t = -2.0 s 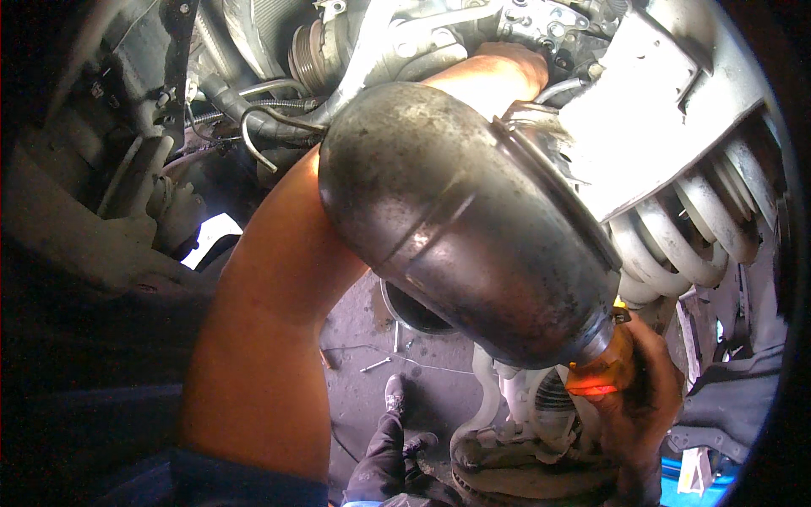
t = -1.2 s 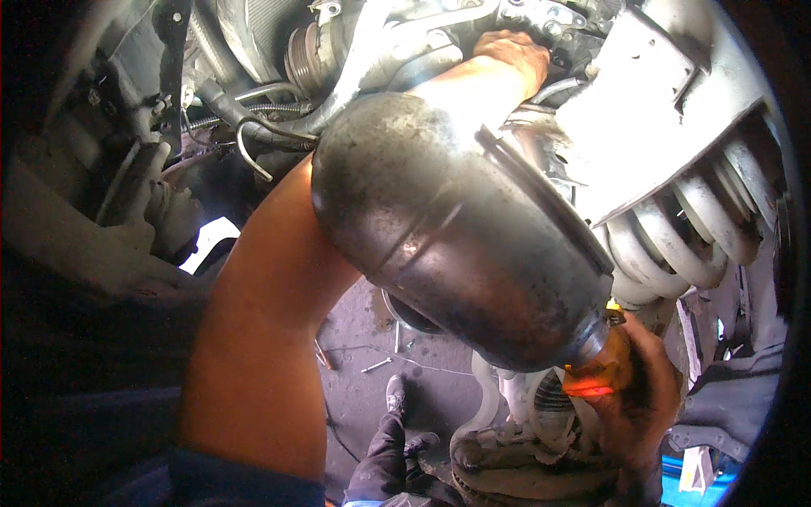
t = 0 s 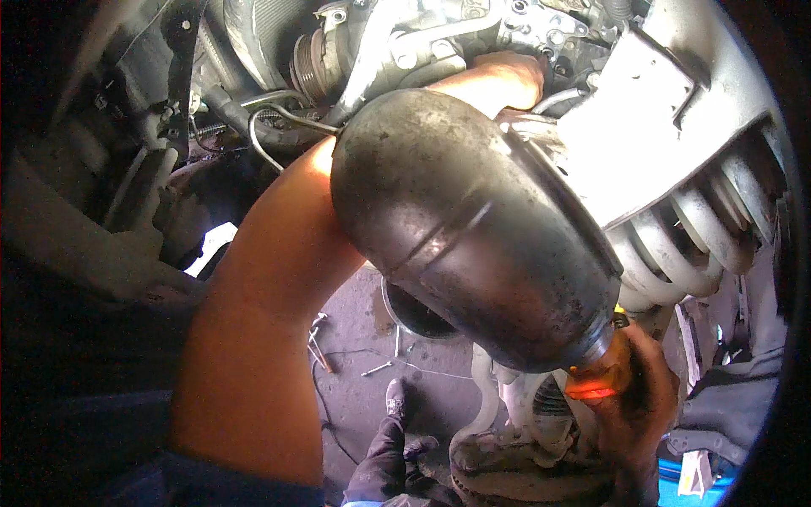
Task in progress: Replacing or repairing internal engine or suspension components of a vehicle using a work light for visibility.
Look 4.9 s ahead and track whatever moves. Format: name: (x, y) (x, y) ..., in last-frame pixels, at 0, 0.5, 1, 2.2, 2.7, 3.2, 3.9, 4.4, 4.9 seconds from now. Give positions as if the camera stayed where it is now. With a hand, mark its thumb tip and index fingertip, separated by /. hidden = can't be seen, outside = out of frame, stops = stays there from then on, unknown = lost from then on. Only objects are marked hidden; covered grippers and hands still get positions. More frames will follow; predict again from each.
work light with metal shade and orange handle: (494, 247) (469, 252) (469, 251) (459, 269) (456, 263) (466, 243) (470, 258) (472, 248) (475, 250)
left hand: (526, 110)/(524, 105) (512, 73)/(515, 66) (511, 84)/(514, 71) (510, 76)/(513, 68) (521, 57)/(517, 45) (512, 53)/(518, 43) (498, 84)/(506, 59) (494, 82)/(521, 50) (508, 76)/(518, 59)
right hand: (582, 391)/(623, 321) (574, 394)/(613, 320) (576, 395)/(612, 317) (561, 395)/(605, 320) (561, 397)/(607, 318) (574, 397)/(605, 313) (577, 398)/(605, 321) (573, 398)/(604, 316) (578, 393)/(609, 316)

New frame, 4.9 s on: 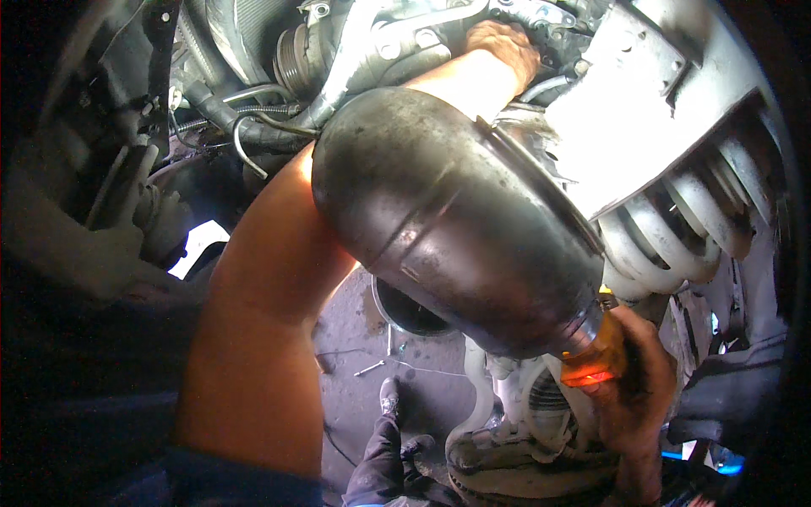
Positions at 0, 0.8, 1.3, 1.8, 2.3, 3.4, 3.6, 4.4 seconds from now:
work light with metal shade and orange handle: (478, 240) (476, 238) (482, 228) (479, 227) (467, 243) (475, 236) (487, 225) (470, 238)
left hand: (509, 75)/(519, 59) (510, 70)/(517, 57) (518, 64)/(522, 57) (505, 73)/(509, 66) (508, 72)/(511, 62) (509, 75)/(513, 66) (512, 70)/(514, 62) (517, 35)/(508, 34)

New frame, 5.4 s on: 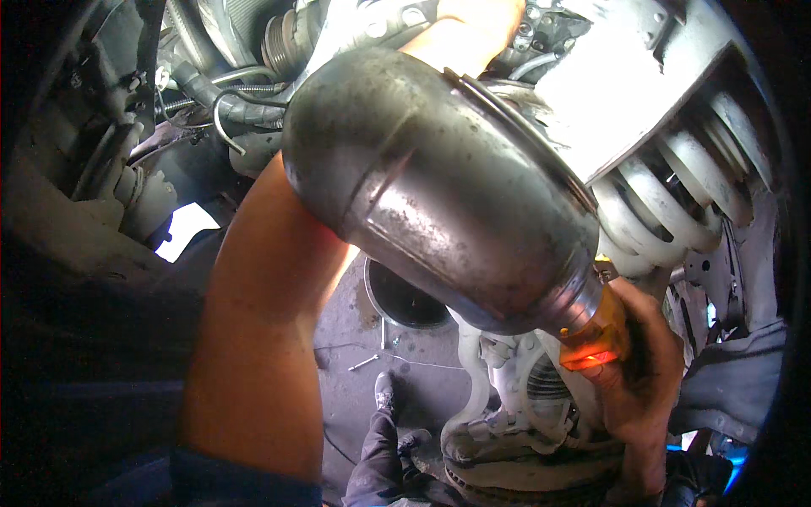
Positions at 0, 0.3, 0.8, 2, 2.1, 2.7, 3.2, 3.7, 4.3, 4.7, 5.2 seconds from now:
work light with metal shade and orange handle: (464, 212) (463, 207) (458, 213) (445, 220) (450, 219) (461, 212) (451, 217) (448, 220) (443, 228) (453, 220) (448, 228)
left hand: (506, 6)/(501, 9) (501, 5)/(496, 9) (504, 21)/(498, 15) (494, 12)/(491, 10) (495, 11)/(493, 9) (492, 14)/(489, 14) (498, 12)/(500, 11) (505, 9)/(510, 8) (493, 15)/(494, 13) (483, 12)/(477, 9) (494, 8)/(482, 2)
right hand: (577, 369)/(611, 277) (573, 364)/(607, 277) (573, 371)/(604, 278) (565, 377)/(598, 279) (565, 379)/(599, 281) (572, 371)/(602, 281) (564, 372)/(598, 280) (562, 375)/(597, 283) (555, 382)/(595, 284) (569, 379)/(605, 279) (570, 369)/(604, 276)

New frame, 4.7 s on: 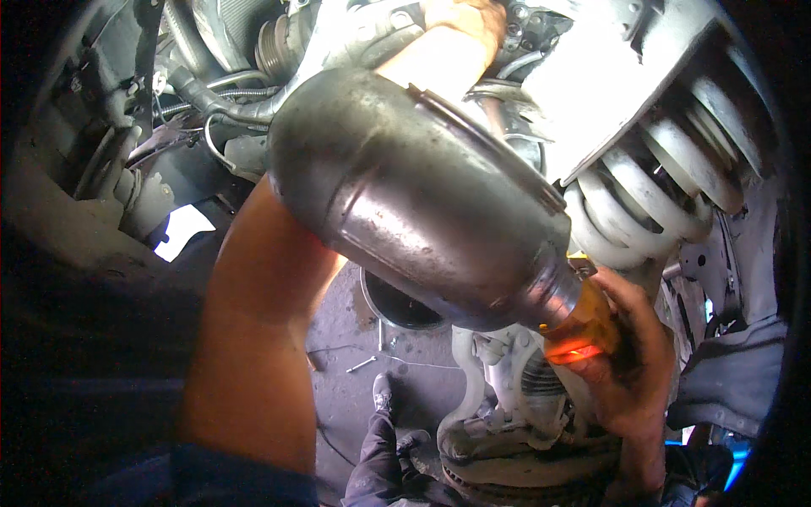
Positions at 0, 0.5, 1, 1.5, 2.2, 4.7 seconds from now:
work light with metal shade and orange handle: (442, 217) (438, 224) (443, 212) (443, 206) (449, 193) (442, 206)
left hand: (471, 12)/(465, 9) (481, 8)/(470, 2) (478, 6)/(467, 1) (473, 21)/(470, 8) (489, 32)/(487, 23) unknown

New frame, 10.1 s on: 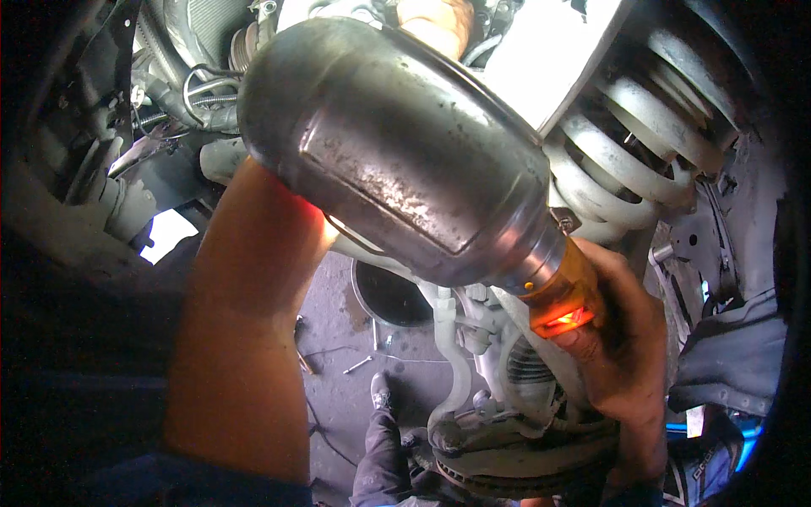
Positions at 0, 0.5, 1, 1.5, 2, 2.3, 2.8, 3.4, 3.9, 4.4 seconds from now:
work light with metal shade and orange handle: (421, 174) (416, 179) (411, 185) (407, 194) (409, 186) (414, 178) (406, 193) (419, 184) (411, 179) hidden

